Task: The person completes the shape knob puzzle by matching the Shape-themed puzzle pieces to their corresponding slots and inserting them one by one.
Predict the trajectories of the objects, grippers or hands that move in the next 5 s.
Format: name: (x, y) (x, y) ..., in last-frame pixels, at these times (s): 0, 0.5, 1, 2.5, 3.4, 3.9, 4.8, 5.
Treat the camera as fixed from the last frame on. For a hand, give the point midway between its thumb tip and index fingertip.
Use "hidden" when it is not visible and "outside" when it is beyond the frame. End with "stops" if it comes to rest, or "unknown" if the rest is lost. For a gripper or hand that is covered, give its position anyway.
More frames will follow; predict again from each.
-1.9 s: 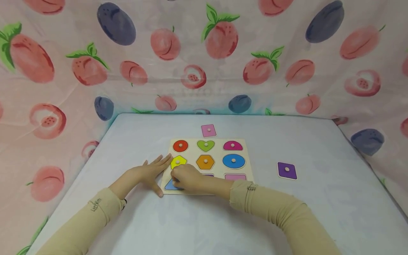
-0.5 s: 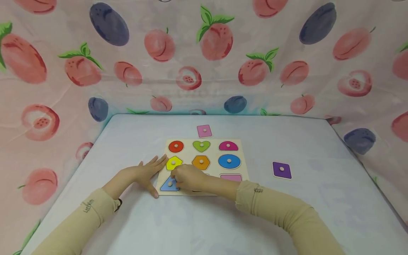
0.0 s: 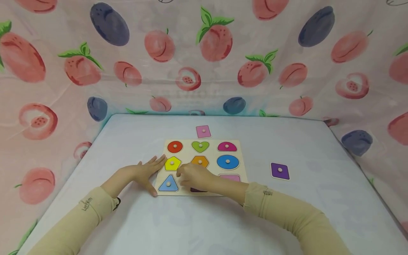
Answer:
right hand: (180, 180) (193, 179) (214, 176) (258, 168) (278, 171) stops

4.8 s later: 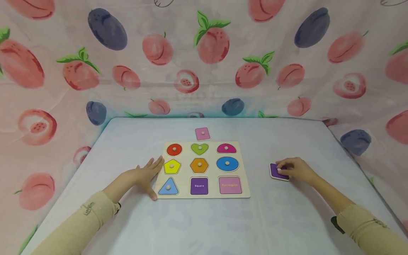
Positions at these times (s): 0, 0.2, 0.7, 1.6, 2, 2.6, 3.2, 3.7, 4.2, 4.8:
purple square puzzle piece: (279, 171) (279, 171) (266, 170) (243, 170) (230, 174) (209, 179) (199, 183) stops
right hand: (277, 170) (276, 171) (265, 168) (242, 168) (229, 172) (208, 179) (198, 182) stops

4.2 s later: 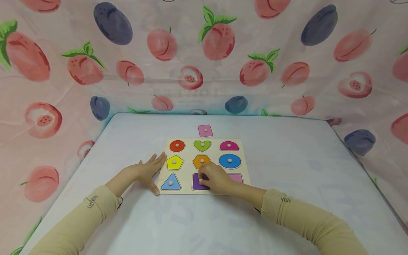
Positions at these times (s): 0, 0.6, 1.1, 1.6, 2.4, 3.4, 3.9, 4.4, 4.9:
right hand: (200, 181) (200, 181) (200, 167) (202, 147) (200, 129) (207, 127) (207, 130) (207, 129) (207, 126)

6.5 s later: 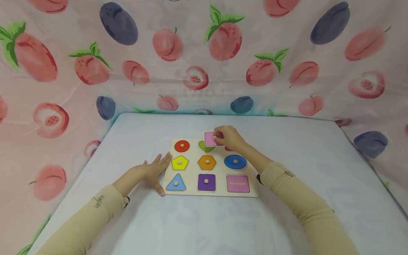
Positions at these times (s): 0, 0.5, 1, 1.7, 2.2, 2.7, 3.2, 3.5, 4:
pink rectangle puzzle piece: (214, 139) (219, 149) (228, 161) (236, 175) (238, 183) stops
right hand: (215, 138) (219, 148) (228, 161) (236, 176) (238, 183) (237, 183) (238, 184) stops

